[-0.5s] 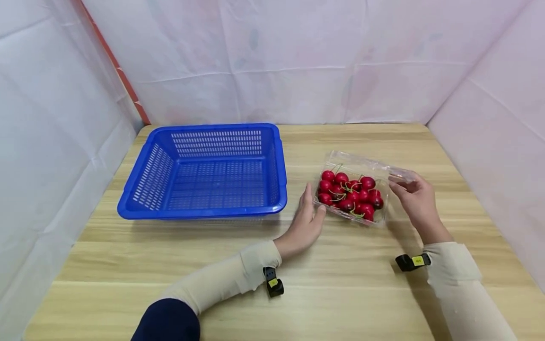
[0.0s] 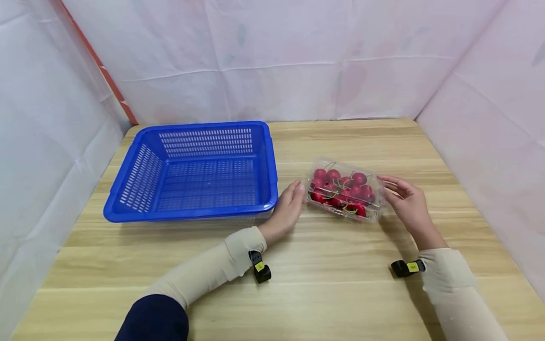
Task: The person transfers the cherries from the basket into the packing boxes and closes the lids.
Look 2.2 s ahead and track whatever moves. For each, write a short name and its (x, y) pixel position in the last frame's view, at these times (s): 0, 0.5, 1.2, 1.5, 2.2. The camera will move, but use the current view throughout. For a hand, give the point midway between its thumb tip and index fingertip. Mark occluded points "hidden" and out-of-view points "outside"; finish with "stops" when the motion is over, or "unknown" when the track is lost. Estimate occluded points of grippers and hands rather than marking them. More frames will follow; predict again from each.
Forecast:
left hand: (310, 182) (318, 190) (319, 191) (320, 192) (319, 203)
right hand: (391, 183) (396, 186) (354, 207) (359, 207) (390, 219)

